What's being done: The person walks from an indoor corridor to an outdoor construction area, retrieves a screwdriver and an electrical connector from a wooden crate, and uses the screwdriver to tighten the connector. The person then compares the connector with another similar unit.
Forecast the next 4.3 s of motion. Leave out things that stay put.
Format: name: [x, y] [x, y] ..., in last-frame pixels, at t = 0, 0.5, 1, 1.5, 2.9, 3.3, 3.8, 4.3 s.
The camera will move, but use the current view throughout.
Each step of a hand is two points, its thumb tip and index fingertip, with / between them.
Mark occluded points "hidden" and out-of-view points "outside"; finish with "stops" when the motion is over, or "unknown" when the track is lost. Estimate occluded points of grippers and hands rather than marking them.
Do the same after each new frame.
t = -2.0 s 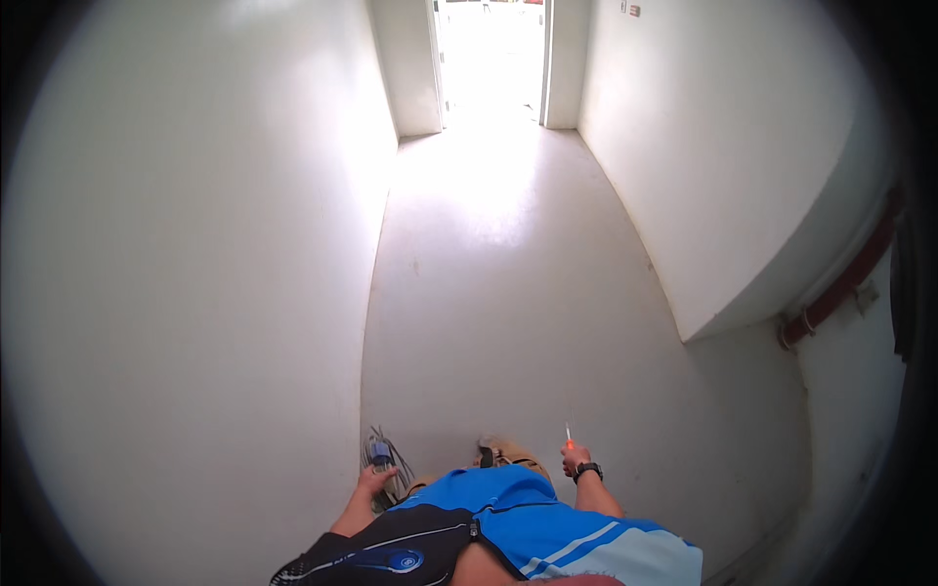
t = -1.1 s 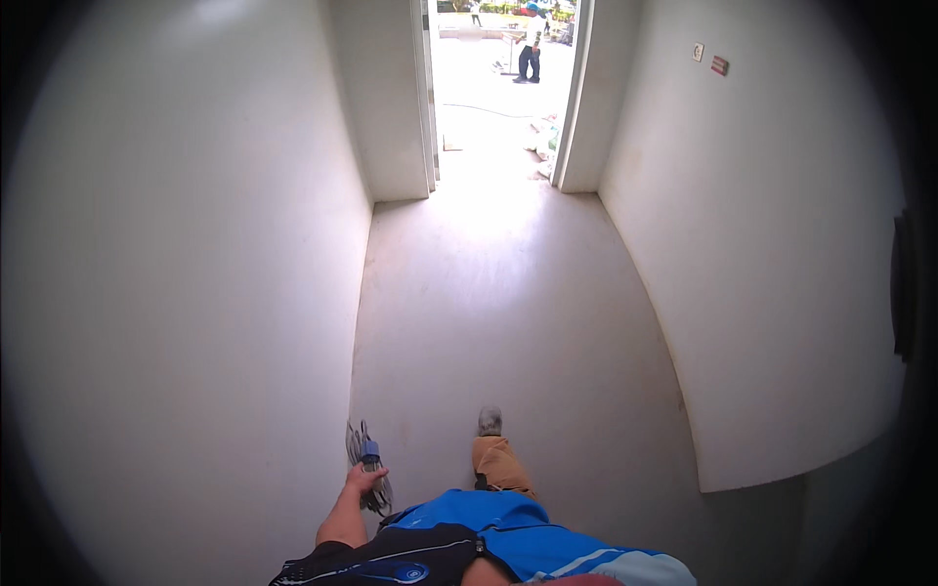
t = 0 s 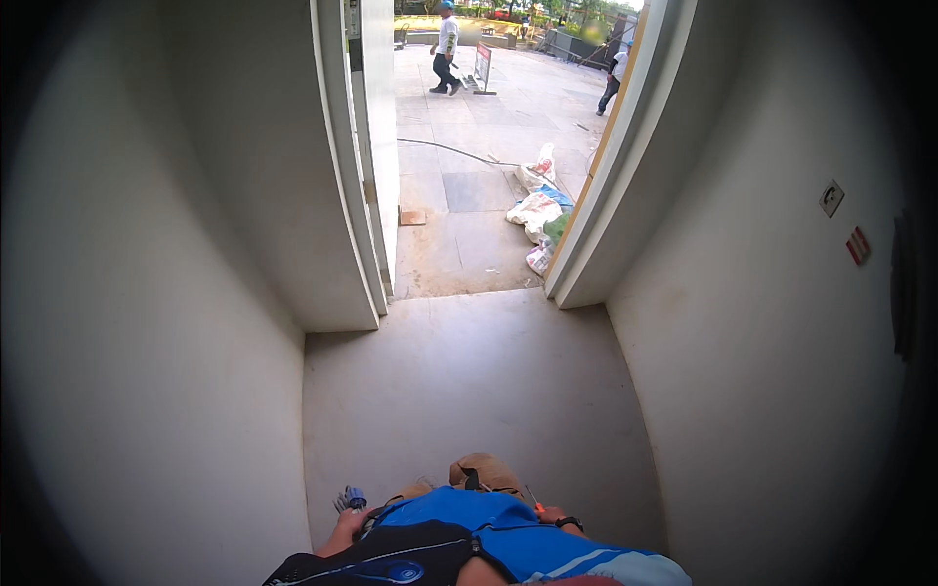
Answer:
orange-handled screwdriver: [538, 507] [550, 347] [542, 252] [554, 231] hidden [552, 69] [539, 108] [550, 86]
coiled grey cable with blue connectors: [352, 502] [387, 334] [408, 268] [422, 211] [461, 118] [472, 110] [479, 95] [499, 91]
left hand: [373, 511]/[356, 511] [400, 339]/[386, 345] [418, 271]/[408, 282] [434, 211]/[427, 224] [465, 118]/[460, 122] [477, 109]/[472, 114] [484, 96]/[479, 99] [501, 90]/[497, 93]
right hand: [530, 513]/[535, 516] [542, 349]/[546, 356] [536, 254]/[540, 260] [549, 231]/[550, 235] [532, 137]/[536, 139] [553, 66]/[554, 68] [535, 107]/[539, 110] [546, 84]/[550, 89]

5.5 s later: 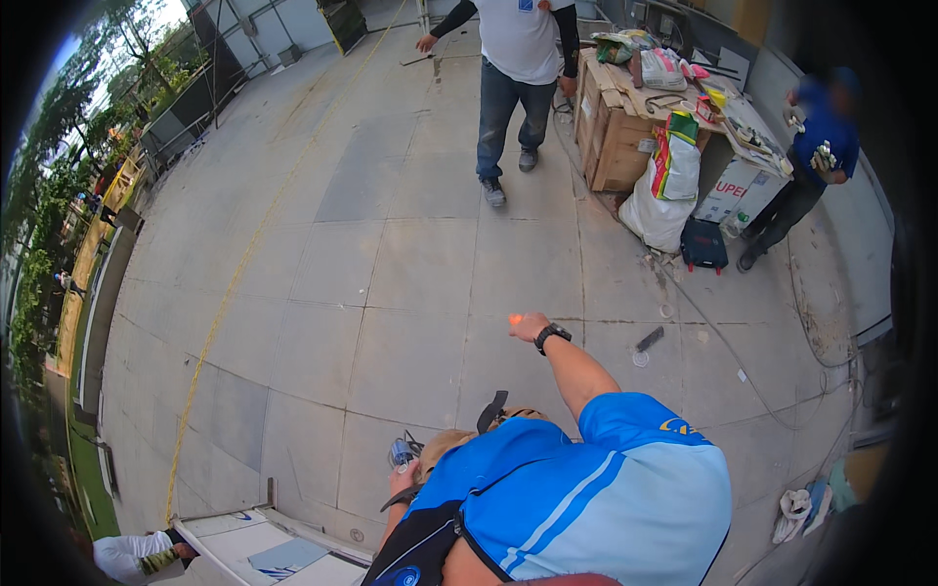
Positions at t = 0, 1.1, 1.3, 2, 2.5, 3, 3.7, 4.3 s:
orange-handled screwdriver: [516, 319] [496, 270] [487, 205] [477, 173] [450, 114] [494, 121] [482, 109] [595, 53]
coiled grey cable with blue connectors: [405, 454] [350, 297] [361, 254] [372, 219] [418, 161] [481, 132] [500, 152] [500, 152]
left hand: [415, 465]/[407, 470] [358, 267]/[355, 267] [359, 227]/[357, 228] [369, 167]/[366, 172] [407, 121]/[410, 118] [450, 80]/[451, 82] [450, 96]/[451, 100] [464, 93]/[467, 97]
right hand: [506, 338]/[519, 332] [481, 267]/[497, 279] [475, 203]/[489, 212] [464, 172]/[475, 182] [441, 113]/[452, 120] [485, 117]/[493, 127] [475, 104]/[477, 113] [594, 56]/[602, 49]

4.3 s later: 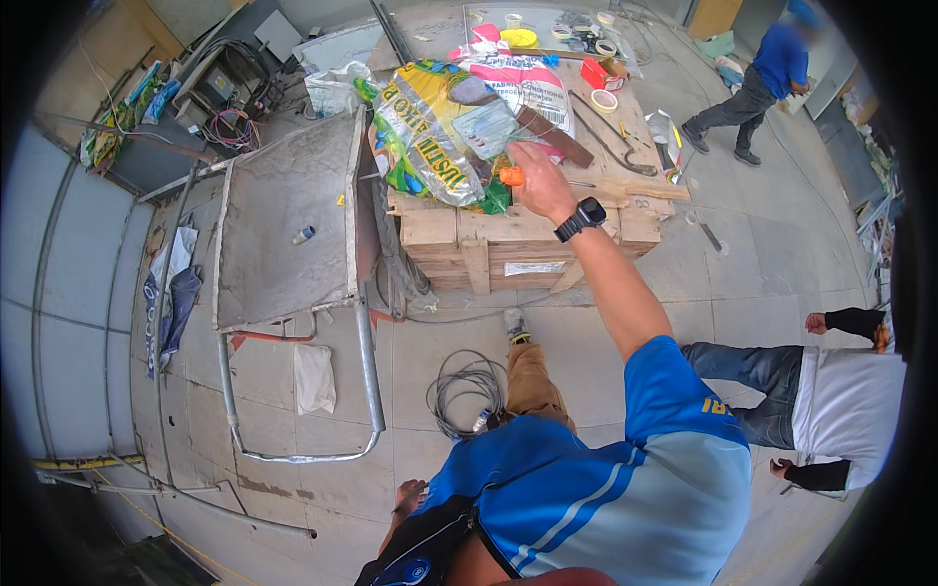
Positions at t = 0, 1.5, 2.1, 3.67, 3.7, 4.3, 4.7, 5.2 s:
orange-handled screwdriver: [510, 176] outside [538, 42] [503, 186] [503, 187] [508, 188] [513, 200] [520, 205]
green and yellow sack: [437, 135] [437, 135] [437, 135] [437, 145] [439, 144] [431, 148] [426, 157] [424, 166]
thin bent wire: hidden outside [516, 38] hidden hidden hidden hidden hidden
left hand: [425, 478]/[421, 470] [428, 334]/[429, 332] [439, 391]/[439, 396] [374, 97]/[387, 104] [372, 95]/[385, 101] [335, 117]/[350, 117] [323, 133]/[330, 130] [312, 165]/[324, 159]
right hand: [517, 183]/[511, 148] outside [536, 42]/[536, 37] [484, 185]/[495, 201] [484, 184]/[495, 200] [488, 187]/[495, 196] [493, 199]/[505, 210] [504, 208]/[516, 211]

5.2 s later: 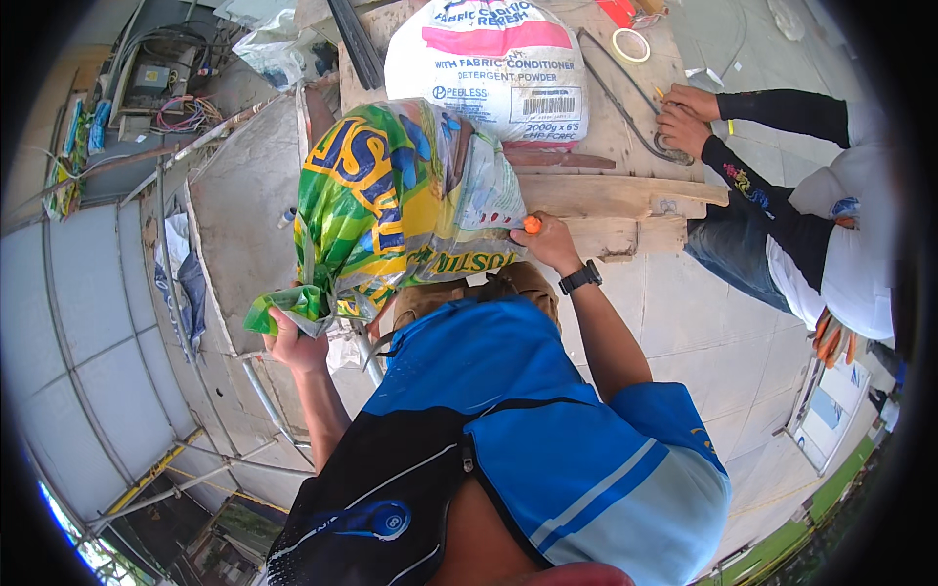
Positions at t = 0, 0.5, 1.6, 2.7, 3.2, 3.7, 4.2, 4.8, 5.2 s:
orange-handled screwdriver: [532, 224] [553, 191] [508, 126] [480, 233] [458, 280] [544, 280] [621, 123] [632, 165] [628, 158]
green and yellow sack: [403, 202] [425, 268] [455, 227] [517, 297] [505, 340] [456, 270] stops
light wooden plank: [616, 196] [616, 196] [616, 196] [616, 196] [616, 196] [616, 196] [616, 196] [611, 157] [611, 153]
dark reddish-brown wood piece: [564, 161] [564, 161] [564, 161] [564, 161] [564, 161] [564, 161] [564, 161] [558, 114] [548, 137]
left hand: [267, 316]/[276, 292] [329, 394]/[345, 373] [364, 344]/[379, 331] [489, 379]/[488, 375] [484, 407]/[489, 401] [501, 317]/[485, 308] [455, 324]/[447, 323] [545, 144]/[547, 127] [558, 149]/[555, 142]
right hand: [513, 233]/[528, 227] [546, 192]/[551, 177] [464, 129]/[470, 131] [477, 252]/[498, 235] [456, 298]/[469, 275] [529, 297]/[548, 280] [614, 139]/[618, 130] [632, 177]/[630, 154] [626, 167]/[631, 153]

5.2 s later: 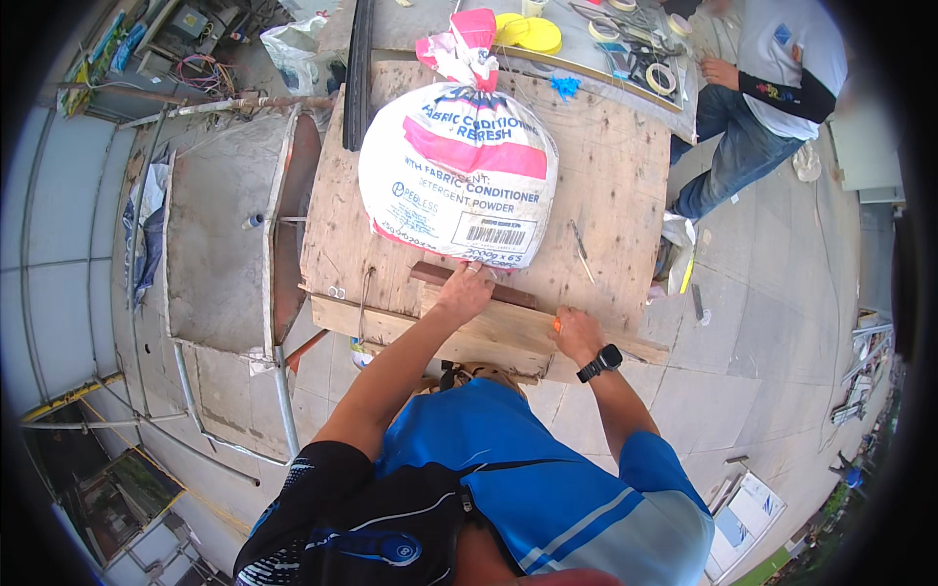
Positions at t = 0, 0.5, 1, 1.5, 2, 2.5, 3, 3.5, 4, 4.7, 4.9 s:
orange-handled screwdriver: [557, 325] [561, 312] [559, 304] [554, 312] [546, 347] [560, 285] [591, 317] [573, 287] [578, 285] [588, 197] [575, 192]
light wooden plank: [531, 330] [531, 317] [515, 304] [224, 280] [267, 319] [259, 272] stops
dark reddish-brown wood piece: [473, 284] hidden hidden hidden hidden [271, 237] [271, 237] hidden hidden hidden hidden
long black rubber strip: [358, 73] [358, 73] [358, 73] [358, 73] [358, 73] [358, 73] [357, 46] [335, 43] [328, 60] [336, 40] [336, 40]
left hand: [484, 295]/[486, 282] [483, 326]/[483, 294] [443, 351]/[433, 324] [232, 343]/[221, 339] [245, 325]/[245, 323] [304, 249]/[295, 243] [384, 136]/[352, 131] [326, 150]/[309, 129] [308, 158]/[297, 147] [404, 87]/[399, 95] [438, 93]/[436, 106]
right hand: [550, 335]/[563, 321] [552, 322]/[565, 307] [547, 306]/[553, 284] [532, 299]/[542, 280] [531, 336]/[544, 325] [540, 283]/[554, 272] [575, 307]/[586, 304] [558, 283]/[569, 278] [560, 278]/[571, 273] [570, 192]/[580, 191] [562, 164]/[563, 175]

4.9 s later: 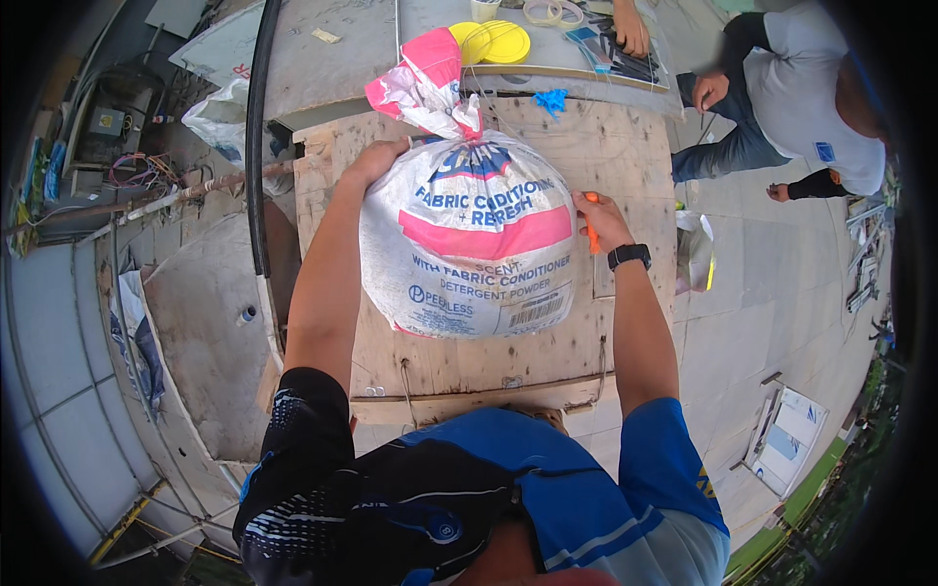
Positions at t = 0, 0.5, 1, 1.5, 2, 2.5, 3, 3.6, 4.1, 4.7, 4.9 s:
orange-handled screwdriver: [592, 220] [581, 225] [586, 279] [589, 345] [583, 324] [532, 277] [495, 330] [532, 475] [617, 390] [654, 224] [650, 224]
white and pink detergent sack: [467, 234] [469, 232] [470, 250] [459, 334] [467, 326] [484, 380] [513, 366] [476, 390] stops
left hand: [406, 140]/[406, 153] [397, 159]/[392, 169] [383, 198]/[375, 216] [383, 367]/[383, 371] [427, 368]/[432, 373] [435, 507]/[448, 509] [461, 469]/[463, 463] [499, 514]/[498, 509] [440, 479]/[435, 472] [555, 500]/[548, 497] [547, 500]/[543, 499]
right hand: [573, 193]/[572, 201] [558, 173]/[552, 199] [538, 187]/[545, 209] [567, 346]/[568, 340] [558, 335]/[559, 328] [498, 286]/[510, 283] [466, 341]/[476, 331] [522, 486]/[524, 474] [606, 399]/[610, 388] [637, 198]/[640, 198] [630, 199]/[633, 200]

